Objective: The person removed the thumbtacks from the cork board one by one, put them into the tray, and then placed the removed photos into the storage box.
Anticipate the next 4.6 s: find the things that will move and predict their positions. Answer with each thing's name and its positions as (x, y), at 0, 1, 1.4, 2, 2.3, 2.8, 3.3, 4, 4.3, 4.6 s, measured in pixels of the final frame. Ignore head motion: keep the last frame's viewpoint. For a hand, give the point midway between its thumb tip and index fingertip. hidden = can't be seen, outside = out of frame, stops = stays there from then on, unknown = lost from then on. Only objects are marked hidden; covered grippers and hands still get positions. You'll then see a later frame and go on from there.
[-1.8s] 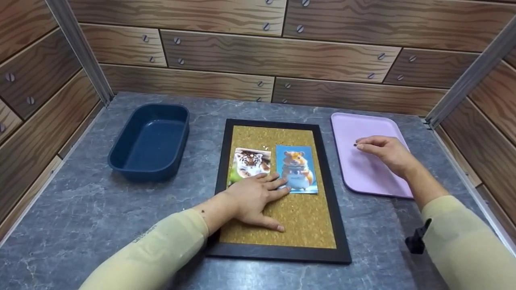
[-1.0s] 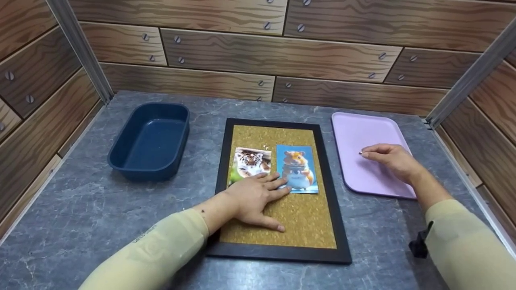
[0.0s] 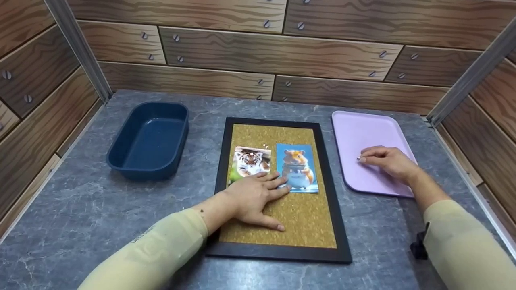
right hand: (365, 162) (365, 155) (359, 146) (333, 144) (324, 145) (319, 148) (318, 149) stops

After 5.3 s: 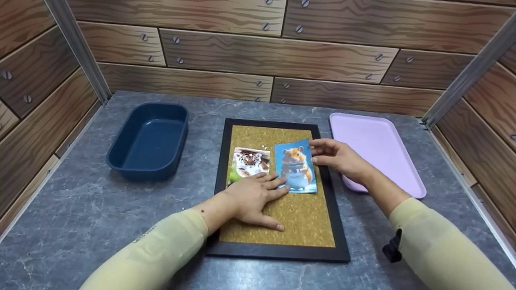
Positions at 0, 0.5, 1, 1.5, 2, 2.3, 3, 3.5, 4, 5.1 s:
blue hamster photo: (295, 167) (295, 166) (295, 167) (295, 167) (295, 165) (295, 161) (295, 159) (296, 153) (293, 149) (272, 141)
right hand: (315, 156) (314, 163) (314, 166) (314, 167) (314, 165) (314, 164) (315, 164) (318, 161) (314, 157) (296, 150)

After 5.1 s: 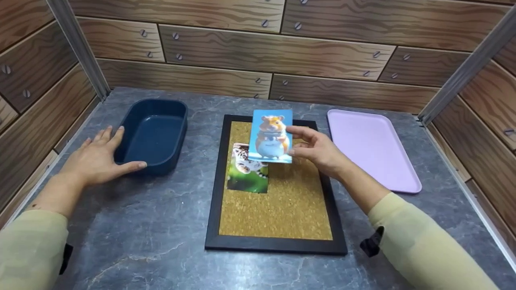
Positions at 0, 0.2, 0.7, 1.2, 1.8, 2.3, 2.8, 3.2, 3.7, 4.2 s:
blue hamster photo: (271, 136) (264, 134) (243, 125) (223, 121) (206, 114) (190, 118) (180, 125) (174, 131) (168, 133) (161, 135)
right hand: (294, 145) (287, 143) (268, 135) (248, 131) (231, 123) (214, 127) (204, 132) (197, 138) (192, 138) (185, 139)

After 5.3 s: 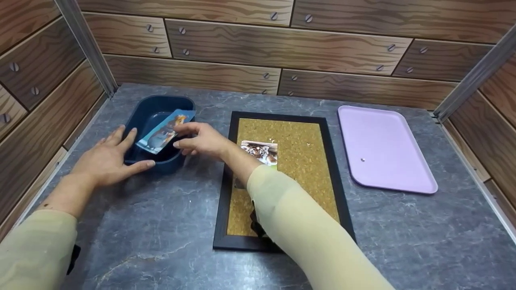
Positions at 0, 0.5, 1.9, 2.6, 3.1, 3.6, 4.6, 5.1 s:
right hand: (185, 141) (185, 139) (218, 118) (267, 105) (290, 108) (288, 121) (276, 136) (272, 141)

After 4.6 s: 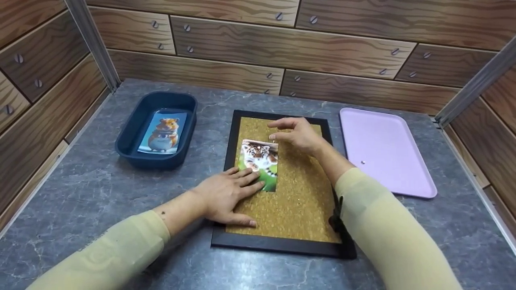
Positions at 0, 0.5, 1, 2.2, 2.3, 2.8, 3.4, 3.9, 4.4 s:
right hand: (277, 136) (272, 141) (269, 148) (267, 152) stops

